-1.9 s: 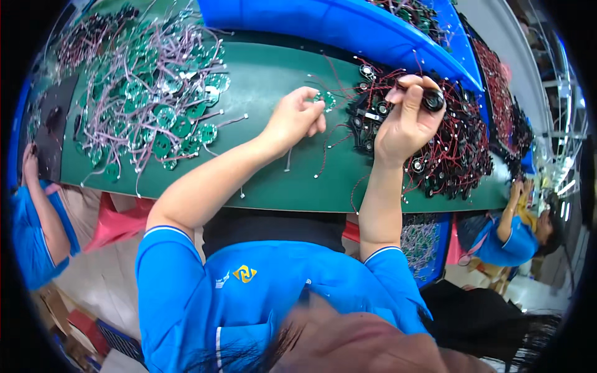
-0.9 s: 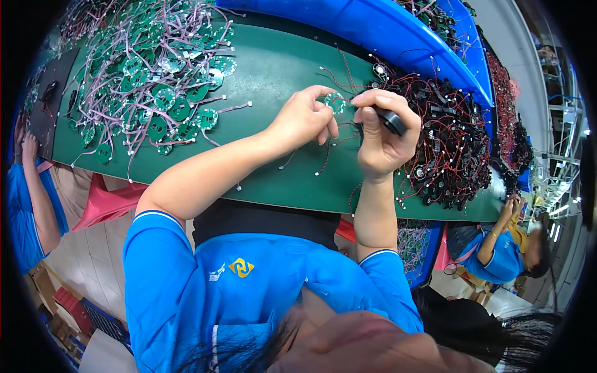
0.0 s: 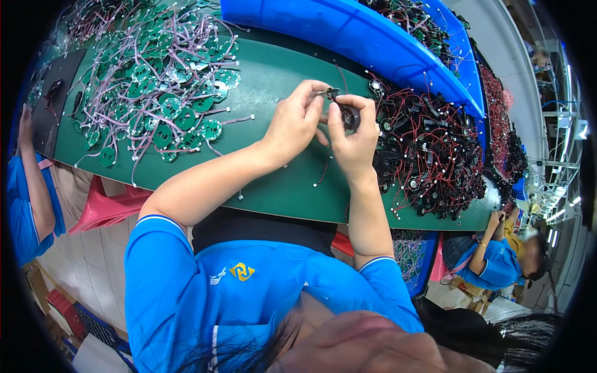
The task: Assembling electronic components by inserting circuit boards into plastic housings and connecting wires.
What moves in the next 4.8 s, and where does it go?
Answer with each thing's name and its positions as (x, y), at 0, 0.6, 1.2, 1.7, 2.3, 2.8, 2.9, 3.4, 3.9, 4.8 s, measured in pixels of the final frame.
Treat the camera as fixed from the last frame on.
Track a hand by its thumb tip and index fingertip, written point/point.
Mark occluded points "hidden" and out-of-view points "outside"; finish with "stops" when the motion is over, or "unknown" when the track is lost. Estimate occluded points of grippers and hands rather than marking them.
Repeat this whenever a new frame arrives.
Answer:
round green circuit board with ribbon wires: (329, 93) (326, 93) (329, 99) (330, 100) (329, 102) (325, 107) (322, 107) (316, 109) (317, 107) (311, 119)
black speaker housing with red wires: (347, 116) (353, 117) (358, 116) (359, 118) (356, 114) (350, 117) (349, 116) (342, 117) (341, 117) (339, 112)
left hand: (323, 103)/(327, 87) (322, 105)/(330, 90) (323, 114)/(333, 97) (324, 116)/(332, 98) (319, 123)/(328, 101) (316, 124)/(324, 105) (314, 124)/(323, 104) (307, 127)/(316, 108) (309, 126)/(319, 103) (315, 132)/(307, 134)
right hand: (331, 110)/(339, 100) (338, 103)/(342, 105) (345, 100)/(347, 107) (347, 101)/(347, 108) (341, 102)/(342, 109) (335, 106)/(339, 111) (332, 105)/(335, 111) (326, 107)/(331, 114) (326, 103)/(330, 111) (320, 117)/(318, 113)

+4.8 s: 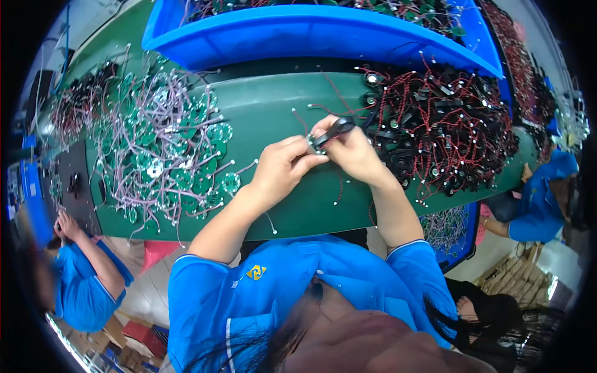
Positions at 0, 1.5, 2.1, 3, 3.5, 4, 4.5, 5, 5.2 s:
round green circuit board with ribbon wires: (312, 144) (308, 138) (280, 119) (321, 148) (309, 142) (303, 125) (300, 122) (300, 113) (289, 102)
black speaker housing with red wires: (340, 127) (315, 118) (287, 105) (322, 116) (317, 106) (300, 93) (290, 97) (278, 85) (270, 72)
right hand: (321, 138)/(318, 134) (328, 136)/(334, 132) (289, 138)/(296, 139) (333, 145)/(335, 146) (315, 141)/(311, 141) (311, 135)/(299, 122) (316, 136)/(300, 120) (320, 149)/(319, 119) (328, 159)/(325, 131)

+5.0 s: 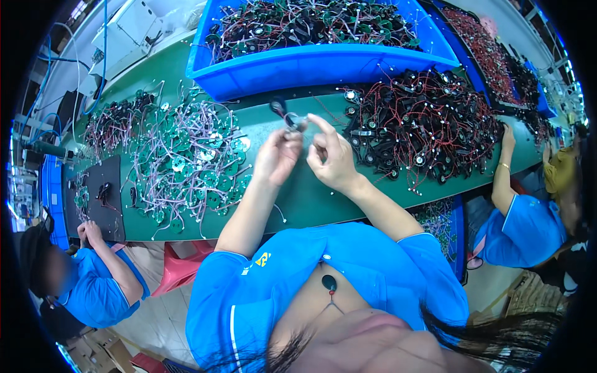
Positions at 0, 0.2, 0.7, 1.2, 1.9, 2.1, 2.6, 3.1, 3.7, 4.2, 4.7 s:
round green circuit board with ribbon wires: (297, 127) (288, 118) (329, 33) hidden hidden hidden hidden hidden hidden hidden hidden
black speaker housing with red wires: (279, 107) (272, 98) (326, 12) hidden hidden hidden hidden hidden hidden hidden hidden
round green circuit board with ribbon wires: (248, 183) (248, 183) (248, 183) (248, 183) (253, 177) (256, 169) (305, 150) (305, 148) (301, 147) stops
black speaker housing with red wires: hidden hidden hidden hidden hidden hidden (347, 112) (352, 108) (337, 105) (341, 119) (330, 120)
left hand: (279, 124)/(290, 122) (275, 115)/(285, 113) (327, 37)/(328, 50) (228, 83)/(225, 92) (259, 182)/(253, 170) (262, 180)/(259, 165) (301, 157)/(303, 146) (302, 150)/(304, 146) (297, 149)/(299, 145) (294, 149)/(295, 144) (292, 148)/(293, 143)
right hand: (314, 149)/(307, 122) (322, 159)/(315, 134) (361, 131)/(365, 112) (340, 146)/(336, 133) (286, 175)/(282, 170) (288, 175)/(284, 168) (316, 153)/(314, 147) (361, 123)/(357, 116) (337, 109)/(338, 103) (322, 122)/(332, 124) (322, 122)/(326, 116)

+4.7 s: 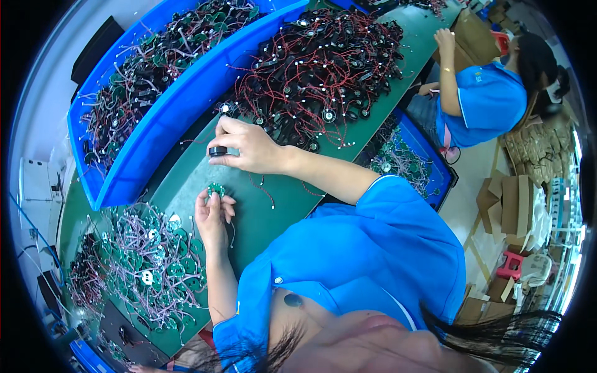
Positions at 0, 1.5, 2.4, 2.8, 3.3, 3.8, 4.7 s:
round green circuit board with ribbon wires: (215, 190) (211, 190) (195, 193) (193, 198) (189, 195) stops
black speaker housing with red wires: (219, 151) (194, 162) (211, 169) (200, 194) (203, 189) (203, 179) (202, 176)
left hand: (213, 194)/(212, 188) (216, 194)/(213, 184) (204, 194)/(195, 183) (208, 193)/(201, 180) (200, 195)/(192, 182) (203, 195)/(187, 181) (211, 197)/(189, 182)
right hand: (216, 157)/(214, 149) (195, 166)/(191, 156) (208, 172)/(202, 165) (199, 190)/(191, 188) (200, 191)/(199, 182) (197, 178)/(203, 176) (197, 176)/(198, 170)

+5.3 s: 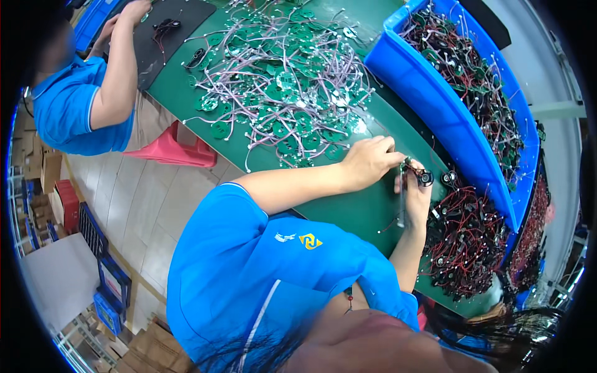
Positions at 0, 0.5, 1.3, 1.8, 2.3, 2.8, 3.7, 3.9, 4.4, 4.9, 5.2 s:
round green circuit board with ribbon wires: (404, 167) (408, 179) (400, 146) (399, 159) (401, 158) (400, 151) (398, 150) (396, 157) (403, 170) (425, 188) (428, 192)
black speaker housing with red wires: (424, 177) (419, 196) (409, 137) (408, 155) (408, 150) (414, 141) (393, 129) (398, 138) (405, 148) (427, 159) (430, 163)
left hand: (394, 162)/(396, 158) (399, 178)/(394, 184) (394, 143)/(391, 152) (394, 155)/(391, 164) (395, 157)/(393, 166) (395, 152)/(394, 161) (388, 150)/(390, 161) (389, 156)/(389, 167) (396, 165)/(394, 172) (419, 180)/(417, 193) (423, 184)/(421, 198)
right hand: (407, 171)/(404, 161) (414, 180)/(413, 173) (432, 183)/(427, 182) (420, 173)/(421, 173) (411, 164)/(413, 164) (410, 159)/(411, 162) (395, 163)/(399, 148) (396, 167)/(402, 153) (400, 177)/(411, 166) (428, 194)/(439, 189) (430, 195)/(435, 194)

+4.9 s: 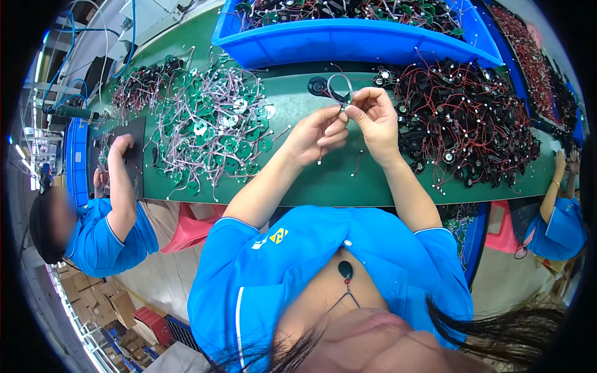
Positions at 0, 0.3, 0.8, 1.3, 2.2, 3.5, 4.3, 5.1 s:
round green circuit board with ribbon wires: (343, 108) (351, 109) (326, 71) hidden hidden hidden hidden hidden
black speaker housing with red wires: (318, 87) (325, 88) (302, 46) hidden hidden hidden hidden hidden
round green circuit board with ribbon wires: hidden hidden hidden hidden hidden (262, 125) (279, 63) (278, 20)
black speaker housing with red wires: (382, 77) (382, 77) (382, 77) (382, 77) (382, 77) (382, 77) (388, 63) (395, 3)
left hand: (334, 108)/(338, 118) (342, 107)/(348, 119) (310, 69)/(325, 67) outside (220, 132)/(209, 123) (266, 139)/(268, 123) (276, 79)/(289, 67) (279, 35)/(280, 29)
right hand: (349, 110)/(357, 97) (356, 109)/(360, 104) (362, 112)/(364, 112) (377, 100)/(377, 100) (399, 108)/(404, 88) (396, 97)/(395, 76) (385, 74)/(388, 57) (390, 17)/outside

